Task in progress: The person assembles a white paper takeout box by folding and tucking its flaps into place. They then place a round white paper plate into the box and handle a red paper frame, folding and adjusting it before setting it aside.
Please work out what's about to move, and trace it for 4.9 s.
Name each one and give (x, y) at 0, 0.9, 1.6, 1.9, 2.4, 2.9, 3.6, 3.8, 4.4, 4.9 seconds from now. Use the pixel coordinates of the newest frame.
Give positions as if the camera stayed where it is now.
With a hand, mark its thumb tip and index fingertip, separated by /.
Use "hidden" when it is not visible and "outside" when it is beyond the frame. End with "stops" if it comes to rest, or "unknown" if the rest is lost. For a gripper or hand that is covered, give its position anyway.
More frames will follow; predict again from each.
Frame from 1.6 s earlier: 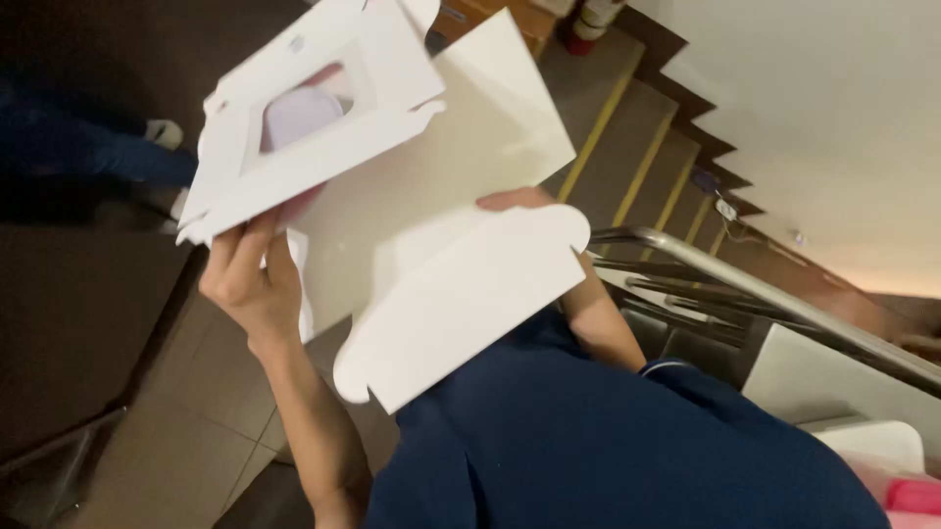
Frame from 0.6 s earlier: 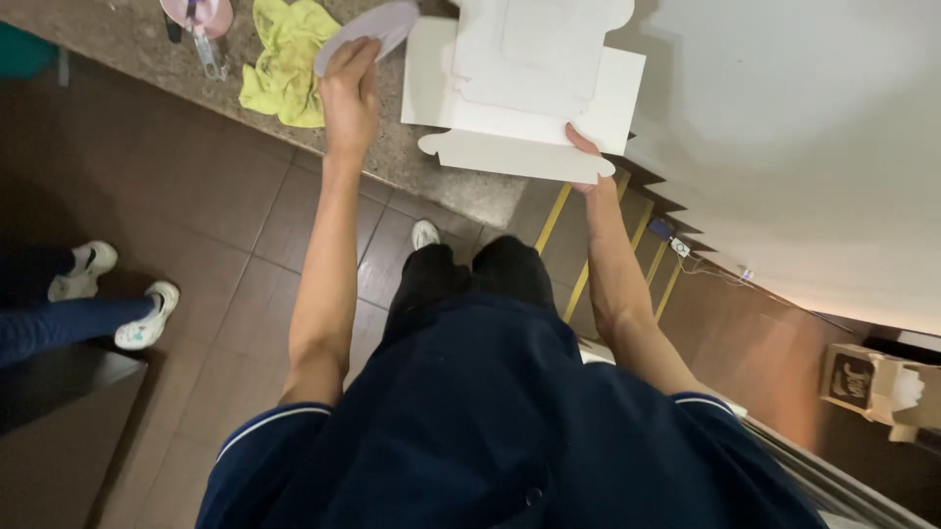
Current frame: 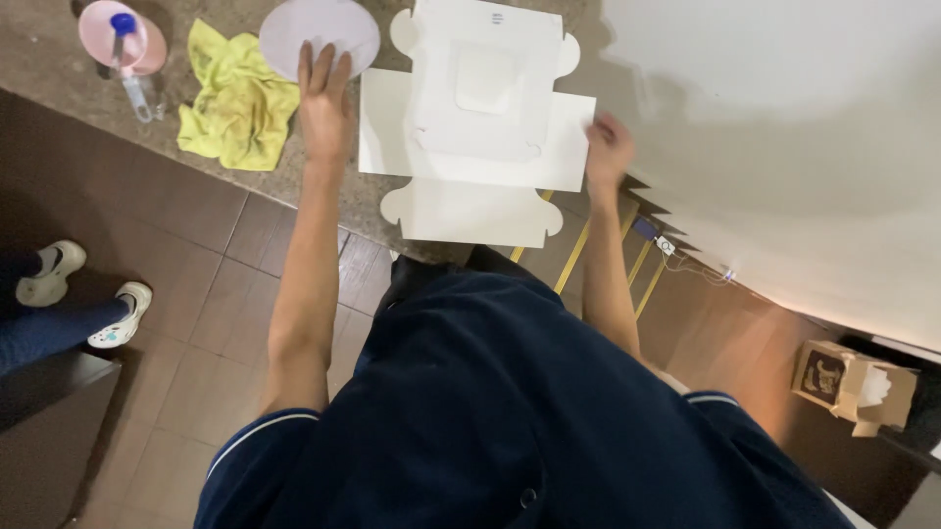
white cardboard box blank: (478, 140) (489, 185) (367, 40) outside outside outside outside outside outside outside
red and white paper window frame: (485, 81) (505, 137) outside outside outside outside outside outside outside outside
round white paper plate: (319, 38) (348, 94) stops
left hand: (337, 81)/(347, 53) (459, 119)/(466, 111) (559, 130)/(594, 56) (507, 163)/(476, 74) (302, 70)/(283, 8) (355, 78)/(351, 29) (438, 85)/(434, 61) (444, 91)/(435, 65) (416, 104)/(409, 47) (415, 144)/(416, 56)
right hand: (589, 125)/(599, 113) (543, 86)/(540, 72) (570, 162)/(629, 97) (537, 185)/(527, 170) (373, 114)/(359, 92) (422, 99)/(442, 60) (522, 115)/(497, 128) (523, 123)/(506, 117) (465, 107)/(461, 86) (465, 119)/(472, 70)

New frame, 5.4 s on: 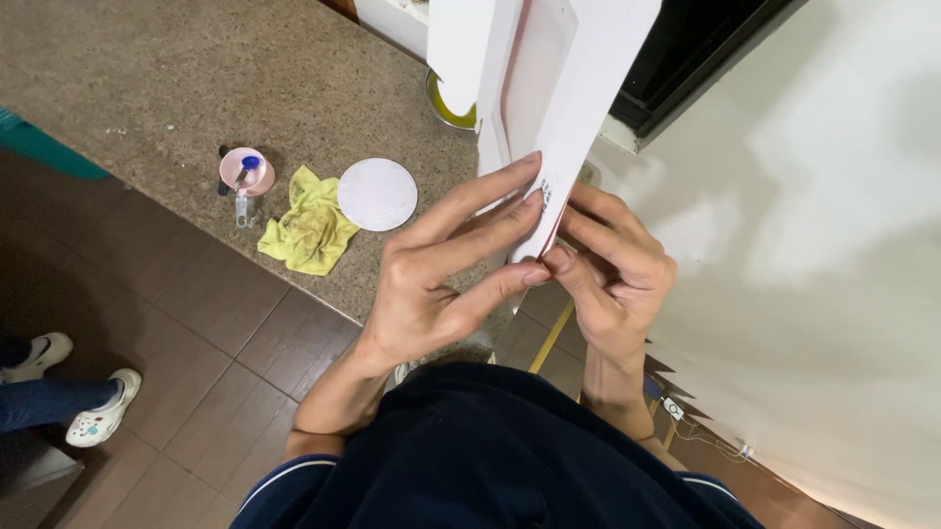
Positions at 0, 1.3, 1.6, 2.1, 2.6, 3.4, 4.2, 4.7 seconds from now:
white cardboard box blank: (507, 81) (470, 86) (477, 92) (583, 96) (469, 76) (422, 95) (427, 108) (423, 102)
red and white paper window frame: (541, 81) (520, 86) (517, 88) (520, 69) (544, 73) (489, 83) (492, 97) (501, 85)
left hand: (543, 271)/(538, 201) (511, 195)/(528, 170) (510, 197)/(526, 172) (486, 197)/(488, 180) (516, 198)/(545, 185) (483, 196)/(512, 175) (477, 197)/(507, 182) (480, 192)/(515, 168)
right hand: (550, 250)/(559, 209) (538, 192)/(554, 183) (530, 184)/(549, 164) (510, 245)/(504, 222) (546, 194)/(541, 169) (540, 184)/(526, 179) (510, 191)/(510, 180) (517, 199)/(509, 190)

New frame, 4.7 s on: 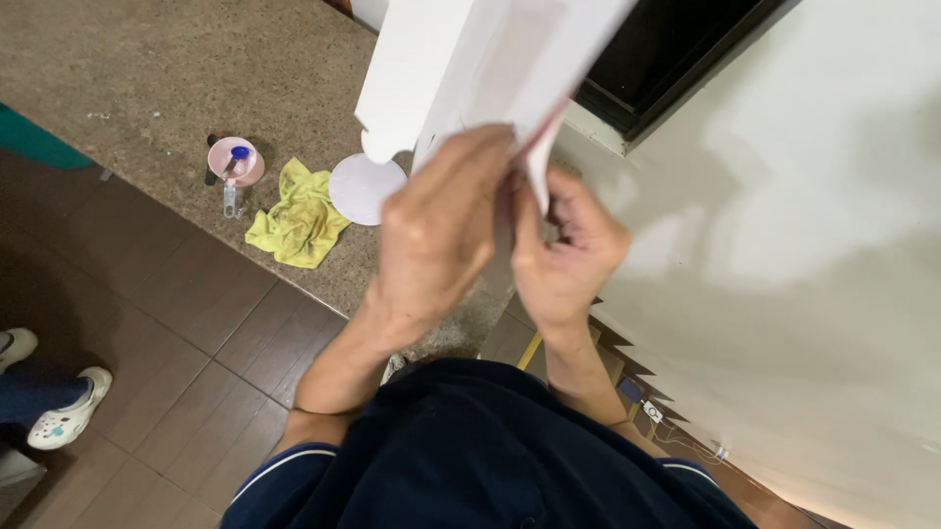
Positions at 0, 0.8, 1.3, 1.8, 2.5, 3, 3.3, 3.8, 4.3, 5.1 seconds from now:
white cardboard box blank: (434, 81) (529, 196) (506, 244) (504, 239) (496, 230) (496, 231) (494, 234) (507, 240) (508, 222) (524, 222)
red and white paper window frame: (515, 62) (419, 87) (255, 140) hidden hidden hidden hidden hidden hidden hidden
left hand: (489, 168)/(525, 145) (286, 115)/(279, 119) (259, 166)/(240, 152) unknown
right hand: (521, 180)/(515, 170) (621, 231)/(635, 217) (583, 282)/(596, 270) (578, 276)/(599, 259) (537, 259)/(559, 214) (464, 255)/(498, 224) (509, 261)/(531, 218) (489, 334)/(468, 277) (511, 269)/(508, 267) (501, 253)/(509, 250)

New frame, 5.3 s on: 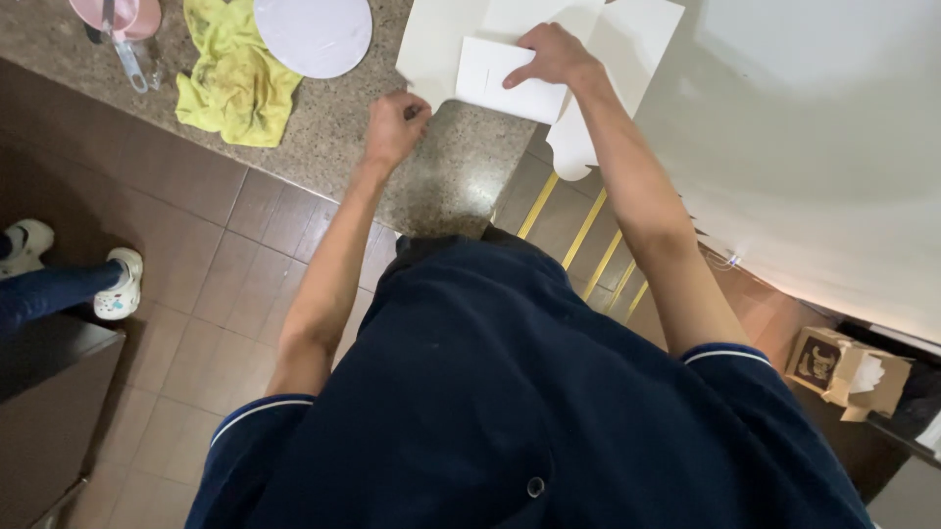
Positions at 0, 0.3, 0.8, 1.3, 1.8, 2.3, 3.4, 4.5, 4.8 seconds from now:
white cardboard box blank: (529, 44) (531, 48) (534, 61) (543, 52) (533, 56) (535, 62) (547, 72) (548, 90) (542, 81)
left hand: (428, 112)/(429, 112) (427, 109)/(390, 93) (430, 93)/(434, 102) (434, 106)/(435, 119) (440, 125)/(439, 132) (451, 161)/(465, 111) (466, 116)/(479, 103) (498, 127)/(494, 121) (516, 110)/(490, 119)
right hand: (507, 91)/(521, 76) (493, 159)/(479, 133) (503, 153)/(487, 126) (526, 64)/(549, 74) (488, 50)/(517, 17) (491, 81)/(507, 66) (494, 102)/(499, 115) (521, 141)/(509, 129) (568, 211)/(556, 157)

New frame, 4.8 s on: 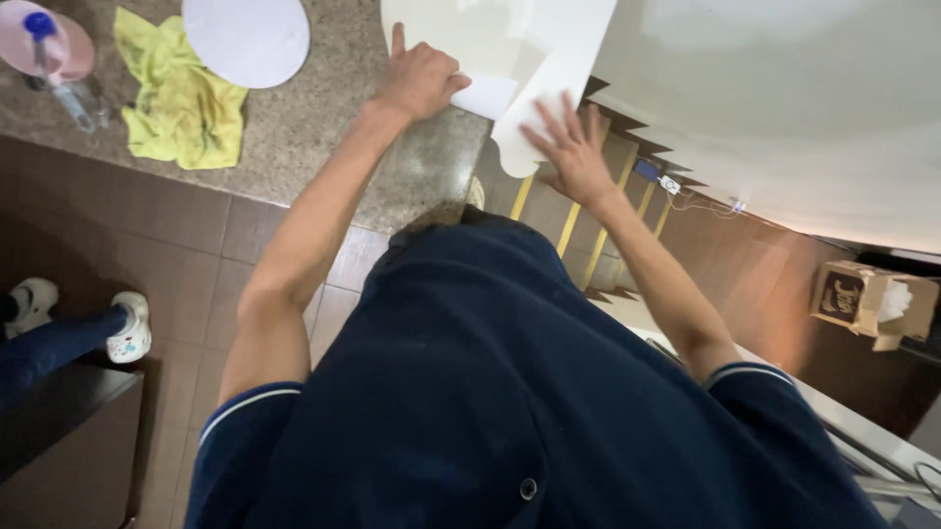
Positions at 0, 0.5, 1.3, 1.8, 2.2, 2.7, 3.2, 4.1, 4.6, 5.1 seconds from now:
white cardboard box blank: (493, 47) (496, 41) (475, 44) (478, 42) (468, 38) (478, 37) (429, 9) (448, 16) (442, 34) (434, 32)
left hand: (472, 82)/(448, 97) (482, 96)/(468, 102) (480, 95)/(455, 111) (472, 96)/(464, 108) (426, 26)/outside outside (369, 84)/(347, 67) outside (376, 42)/outside (470, 72)/(473, 40)
right hand: (544, 179)/(521, 124) (510, 111)/(520, 109) (492, 129)/(480, 112) (488, 110)/(482, 87) (487, 111)/(520, 65) (560, 32)/(550, 10) (435, 2)/outside (419, 77)/(398, 21) (414, 74)/(389, 32) (527, 96)/(502, 84)

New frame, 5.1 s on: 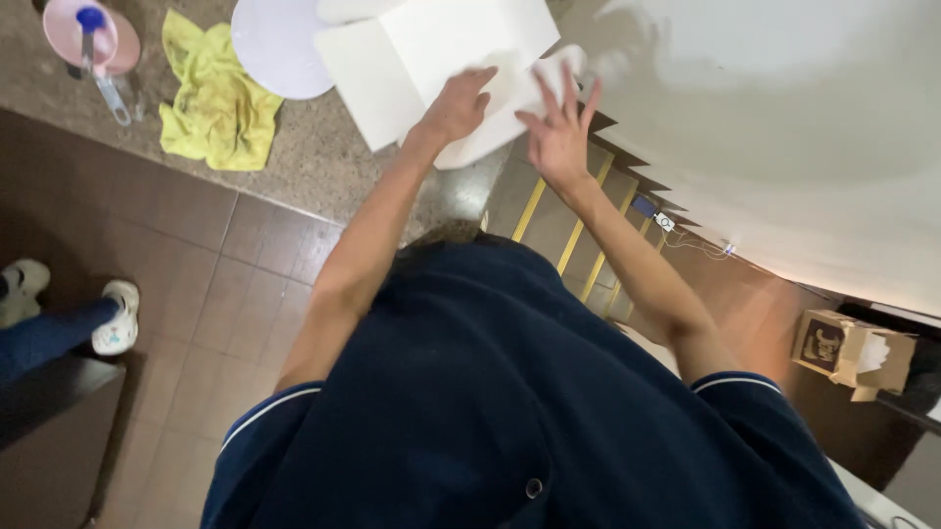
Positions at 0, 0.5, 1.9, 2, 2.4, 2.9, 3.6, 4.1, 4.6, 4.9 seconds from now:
white cardboard box blank: (456, 59) (431, 55) (394, 47) (382, 55) (418, 56) (419, 69) (439, 71) (446, 70) (442, 77) (451, 76)
left hand: (485, 98)/(490, 70) (520, 21)/(510, 36) (469, 139)/(474, 91) (446, 140)/(460, 111) (395, 125)/(400, 119) (398, 131)/(401, 134) (405, 148)/(435, 125) (408, 129)/(432, 107) (419, 127)/(432, 96) (437, 124)/(434, 121)
right hand: (538, 126)/(515, 112) (536, 116)/(534, 67) (489, 109)/(470, 94) (476, 99)/(465, 66) (439, 101)/(461, 105) (424, 111)/(457, 112) (440, 126)/(431, 115) (436, 118)/(436, 127) (446, 117)/(429, 123) (472, 124)/(450, 121)

